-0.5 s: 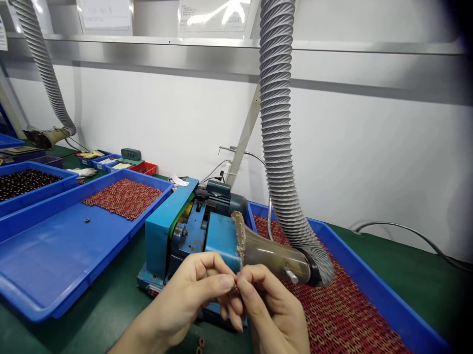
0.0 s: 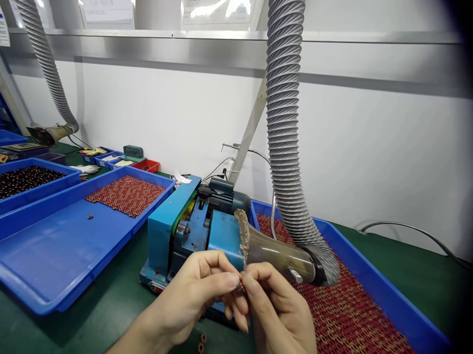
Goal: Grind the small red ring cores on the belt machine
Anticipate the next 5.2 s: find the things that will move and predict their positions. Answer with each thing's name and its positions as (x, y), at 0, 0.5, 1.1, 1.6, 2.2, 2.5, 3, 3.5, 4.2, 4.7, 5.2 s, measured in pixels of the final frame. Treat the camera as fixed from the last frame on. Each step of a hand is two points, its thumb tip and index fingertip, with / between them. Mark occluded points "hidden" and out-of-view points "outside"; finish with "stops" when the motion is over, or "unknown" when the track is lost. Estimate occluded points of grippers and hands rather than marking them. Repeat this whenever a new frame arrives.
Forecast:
small red wire-wound ring core: (241, 281) (240, 285) (240, 281) (242, 291) (246, 300) (241, 295) hidden hidden hidden (220, 286) (219, 285)
left hand: (246, 272)/(234, 285) (246, 272)/(235, 287) (246, 276)/(248, 275) (258, 313)/(241, 292) (261, 313)/(242, 295) (259, 304)/(246, 301) (232, 282)/(242, 299) (230, 276)/(240, 292) (232, 275)/(240, 295) (228, 278)/(240, 294) (223, 270)/(233, 287)
right hand: (244, 272)/(239, 294) (244, 271)/(240, 293) (248, 274)/(243, 281) (255, 287)/(239, 279) (255, 282)/(246, 295) (255, 295)/(245, 294) (273, 277)/(264, 292) (249, 282)/(246, 278) (258, 286)/(251, 283) (240, 290)/(240, 286) (250, 282)/(247, 279)

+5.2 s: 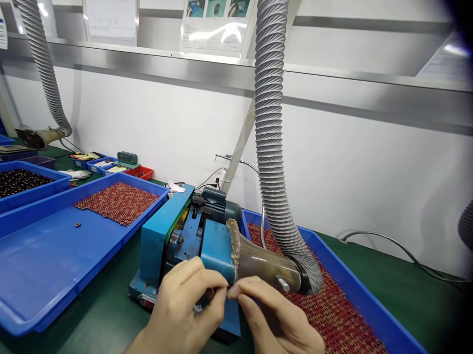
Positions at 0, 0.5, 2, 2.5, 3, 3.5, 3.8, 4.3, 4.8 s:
small red wire-wound ring core: (211, 293) hidden (211, 296) (212, 297) (213, 297) (216, 288) (218, 283) (222, 280) (221, 278)
left hand: (214, 278)/(224, 295) (220, 286)/(233, 306) (216, 278)/(226, 294) (219, 285)/(229, 301) (219, 288)/(228, 304) (230, 282)/(230, 295) (223, 266)/(221, 276) (206, 275)/(209, 270) (220, 286)/(223, 283)
right hand: (240, 289)/(237, 286) (248, 285)/(239, 320) (232, 287)/(233, 283) (237, 290)/(231, 297) (231, 295)/(231, 296) (239, 289)/(239, 283) (215, 283)/(219, 274) (228, 280)/(224, 269) (225, 280)/(225, 268)

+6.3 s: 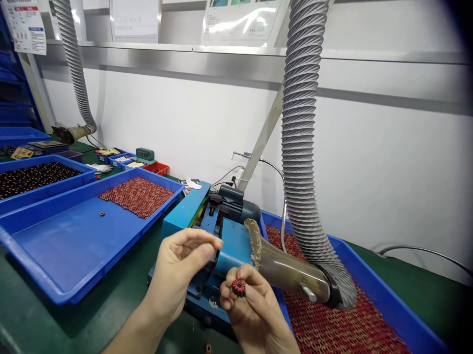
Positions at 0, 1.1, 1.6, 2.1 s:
small red wire-wound ring core: (239, 287) (231, 282) (238, 281) (245, 279)
left hand: (220, 246)/(218, 243) (220, 250)/(226, 263) (240, 288)/(254, 300) (223, 253)/(231, 255)
right hand: (245, 286)/(241, 279) (232, 279)/(237, 277) (228, 285)/(242, 261) (247, 278)/(254, 276)

